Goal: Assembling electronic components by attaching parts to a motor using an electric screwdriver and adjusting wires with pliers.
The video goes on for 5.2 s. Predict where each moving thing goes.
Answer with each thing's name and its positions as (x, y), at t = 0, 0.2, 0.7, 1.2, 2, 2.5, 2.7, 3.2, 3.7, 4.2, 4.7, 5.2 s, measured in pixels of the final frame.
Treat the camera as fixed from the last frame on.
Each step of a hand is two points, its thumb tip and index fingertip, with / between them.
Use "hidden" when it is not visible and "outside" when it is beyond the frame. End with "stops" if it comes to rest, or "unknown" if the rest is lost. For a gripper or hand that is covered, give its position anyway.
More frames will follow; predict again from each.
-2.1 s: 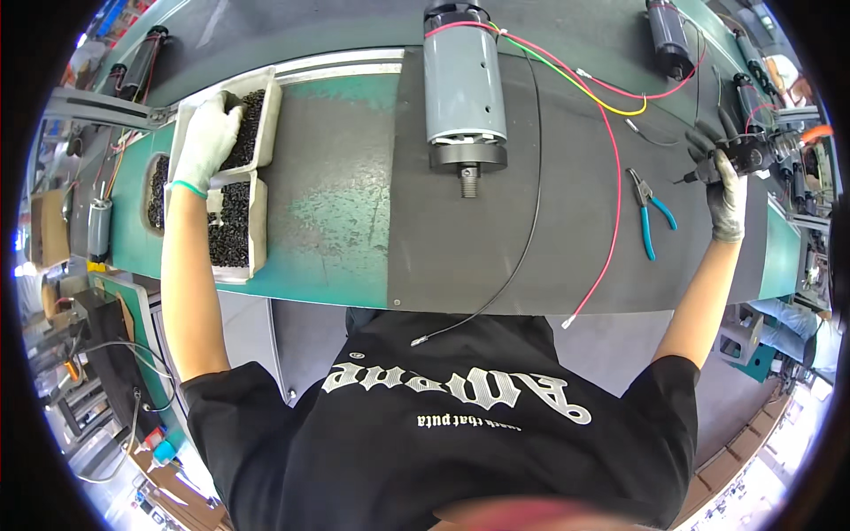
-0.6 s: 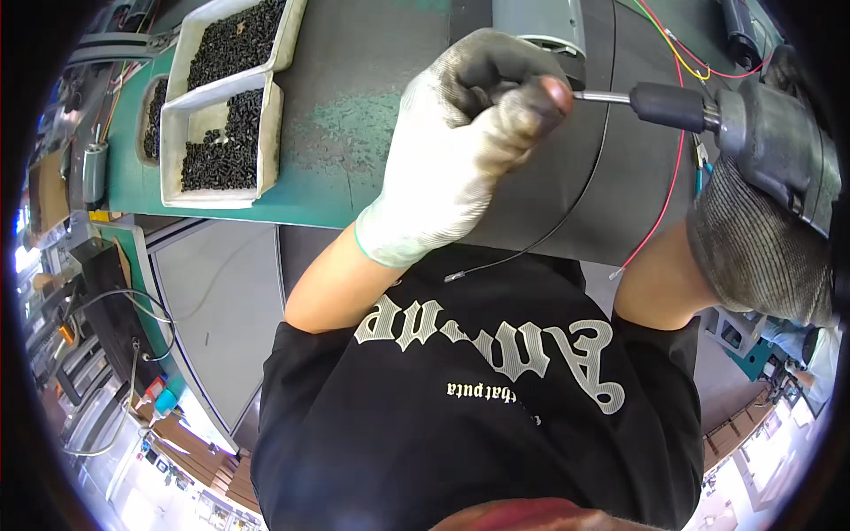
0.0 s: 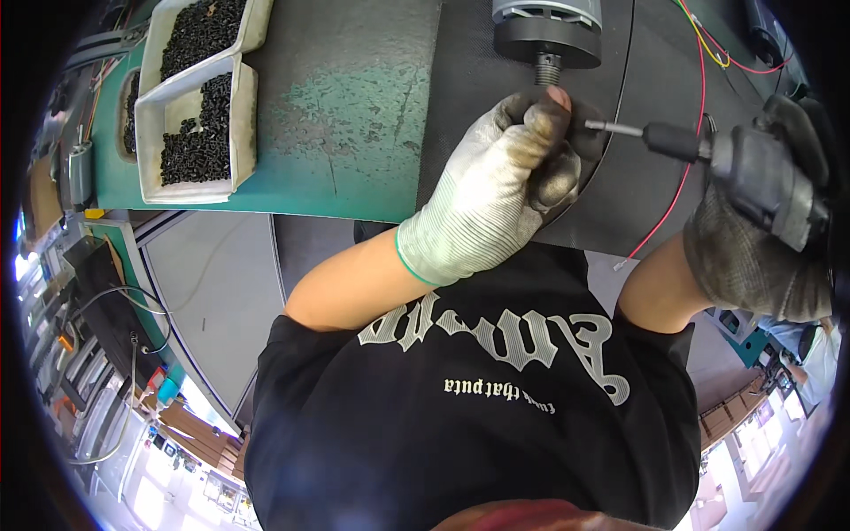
electric screwdriver: (760, 175) (752, 164) (730, 170) (732, 109) (715, 94) (777, 123) (768, 145) (756, 164) (765, 225) (751, 170) (725, 92) (710, 80)
grey cylindrical motor with wires: (547, 16) (547, 16) (547, 16) (555, 2) (570, 11) outside outside outside outside outside (562, 8) (560, 17)
left hand: (551, 97)/(583, 119) (561, 94)/(587, 127) (554, 103)/(589, 156) (566, 88)/(575, 98) (577, 94)/(585, 96) (565, 84)/(580, 100) (418, 94)/(409, 76) (183, 105)/(171, 94) (585, 165)/(614, 169) (559, 80)/(578, 112) (541, 66)/(577, 87) (566, 71)/(580, 99)

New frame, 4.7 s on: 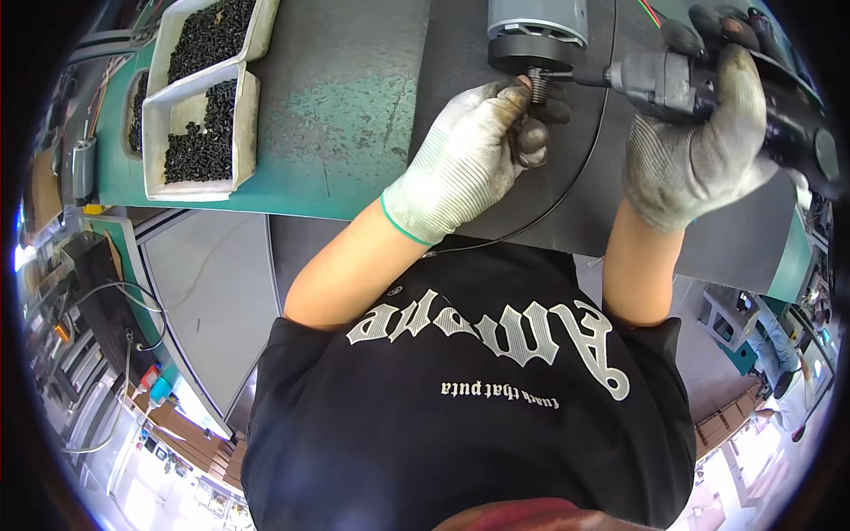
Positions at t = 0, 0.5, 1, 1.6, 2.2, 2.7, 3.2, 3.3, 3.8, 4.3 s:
electric screwdriver: (697, 90) (678, 77) (807, 157) (801, 145) (797, 137) stops
blue-handled pliers: (710, 156) (710, 156) (710, 156) (710, 156) (710, 156) (710, 156) (710, 156) (710, 156) (745, 158) (658, 83)
grey cylindrical motor with wires: (538, 20) (536, 29) (536, 24) outside stops
left hand: (517, 76)/(552, 95) (540, 80)/(556, 106) (550, 99)/(527, 101) (136, 152)/(129, 156) (136, 127)/(130, 122) (137, 124)/(133, 117) (120, 124)/(122, 119) (120, 128)/(123, 122) (320, 33)/(348, 43) outside/(520, 2)
right hand: (757, 59)/(757, 35) (714, 27)/outside unknown

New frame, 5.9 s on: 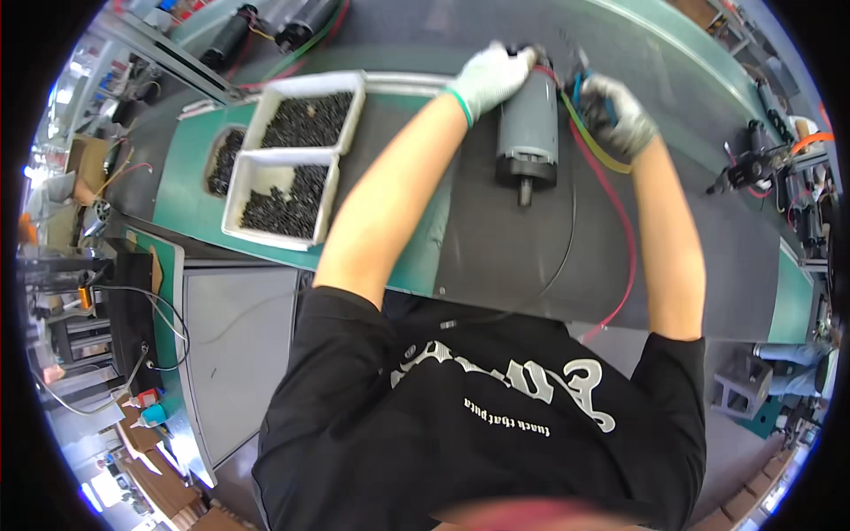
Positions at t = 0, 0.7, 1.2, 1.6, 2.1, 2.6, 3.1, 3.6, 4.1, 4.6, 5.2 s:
blue-handled pliers: (580, 82) (671, 162) (652, 150) (634, 153) stops
grey cylindrical motor with wires: (529, 117) (586, 147) (575, 182) (573, 202) (594, 50) (611, 32) stops
grey cylindrical motor with wires: (308, 19) (308, 19) (308, 19) (308, 19) (308, 19) (308, 19) (343, 7) (472, 34) (510, 107) (519, 128) (543, 132)
left hand: (538, 52)/(502, 58) (616, 222)/(592, 91) (572, 273)/(574, 179) (584, 256)/(572, 98) (193, 246)/(184, 232) (198, 213)/(183, 221) (206, 203)/(190, 210) (198, 198)/(184, 206) (529, 211)/(511, 157) (337, 127)/(322, 118) (306, 101)/(298, 84)
right hand: (587, 90)/(583, 87) (696, 186)/(655, 112) (655, 140)/(642, 91) (581, 224)/(605, 180) (598, 45)/(599, 62) (387, 0)/(385, 3) (326, 25)/(336, 29) (521, 56)/(547, 61) (534, 169)/(552, 172) (533, 231)/(527, 215) (746, 166)/(768, 167)

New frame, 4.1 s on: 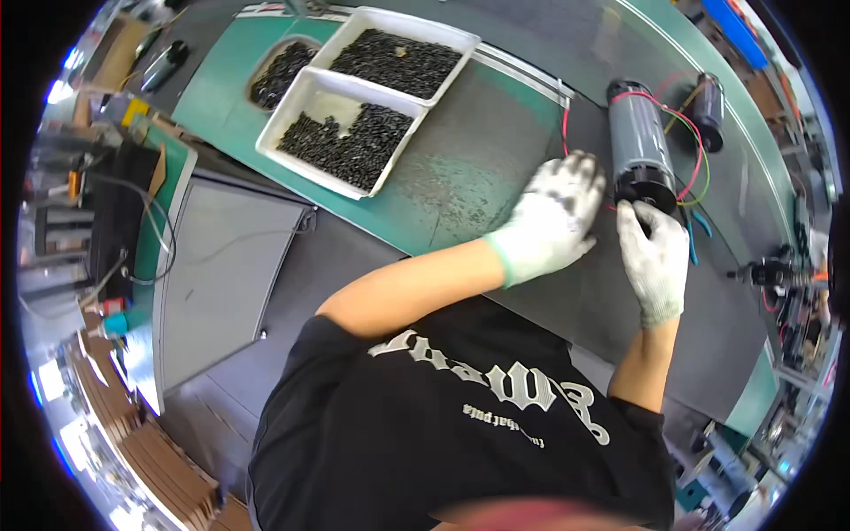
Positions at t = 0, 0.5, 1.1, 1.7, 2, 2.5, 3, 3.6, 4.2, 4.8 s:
electric screwdriver: (770, 273) (770, 273) (770, 273) (758, 307) (743, 311) (704, 305) (703, 276) (690, 267) (745, 292) (717, 306)
grey cylindrical motor with wires: (639, 143) (632, 163) (651, 177) (651, 177) (651, 177) (651, 177) (629, 199) (632, 203) (641, 179) (631, 178)
left hand: (599, 237)/(603, 181) (443, 76)/(426, 59) (406, 36)/(402, 16) (643, 229)/(658, 222) (645, 240)/(660, 247) (623, 259)/(615, 284) (610, 257)/(606, 254) (613, 248)/(619, 250) (618, 266)/(602, 249) (317, 114)/(308, 103)
right hand: (626, 205)/(635, 212) (595, 257)/(591, 239) (774, 274)/(791, 284) (803, 349)/(818, 304) (778, 358)/(795, 308) (751, 325)/(755, 286) (747, 287)/(748, 255) (729, 258)/(727, 227) (769, 292)/(771, 268) (733, 296)/(735, 281)

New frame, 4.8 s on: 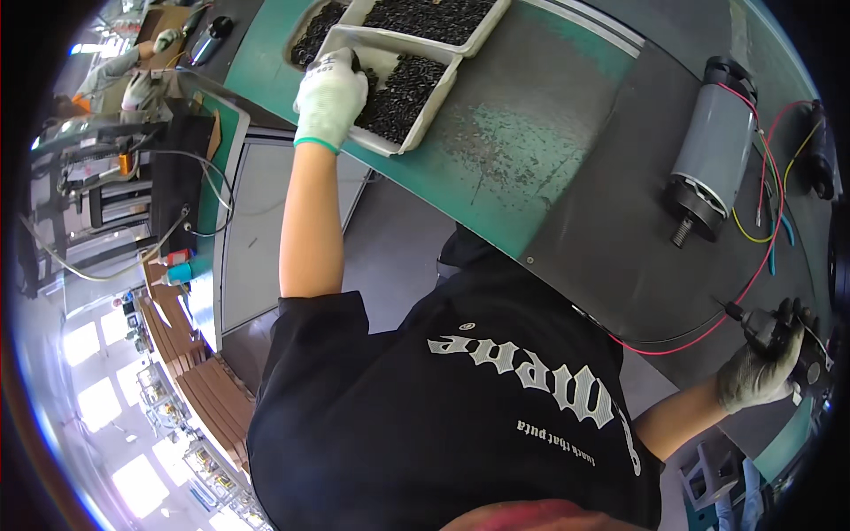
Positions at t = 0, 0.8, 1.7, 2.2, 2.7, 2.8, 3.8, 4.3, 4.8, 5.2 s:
electric screwdriver: (781, 340) (784, 351) (768, 301) (773, 282) (815, 314) hidden hidden hidden hidden hidden
blue-handled pliers: (778, 232) (778, 232) (778, 232) (778, 232) (778, 232) (778, 232) (787, 262) (775, 278) (784, 286) (788, 295)
grey cylindrical motor with wires: (712, 149) (712, 149) (711, 180) (708, 177) (714, 166) (711, 173) (724, 146) stops
left hand: (356, 72)/(347, 62) (671, 242)/(684, 249) (682, 237)/(688, 259) (684, 239)/(680, 265) (679, 243)/(668, 255) (679, 251)/(657, 252) (295, 33)/(290, 31) (313, 18)/(300, 16) (290, 17)/(282, 15) (681, 149)/(667, 146)

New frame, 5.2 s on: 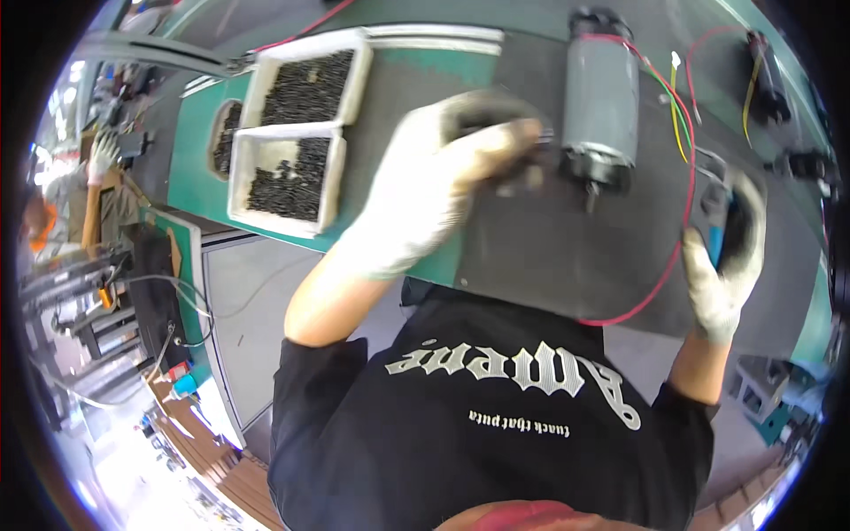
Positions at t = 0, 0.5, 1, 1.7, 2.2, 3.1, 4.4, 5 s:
blue-handled pliers: (715, 206) (701, 212) (696, 195) (716, 70) (744, 133) (776, 252) (747, 227) (747, 227)
grey cylindrical motor with wires: (599, 100) (599, 100) (599, 100) (601, 89) (634, 136) (665, 230) (693, 3) outside
left hand: (527, 132)/(528, 131) (632, 151)/(636, 164) (630, 145)/(635, 147) (616, 8)/outside (685, 97)/outside (665, 326)/(688, 334) (424, 234)/(420, 214) (411, 238)/(404, 222)
right hand: (694, 226)/(728, 170) (709, 248)/(728, 178) (704, 223)/(715, 157) (713, 79)/(707, 69) (746, 179)/(721, 121) (779, 239)/(782, 176) outside outside

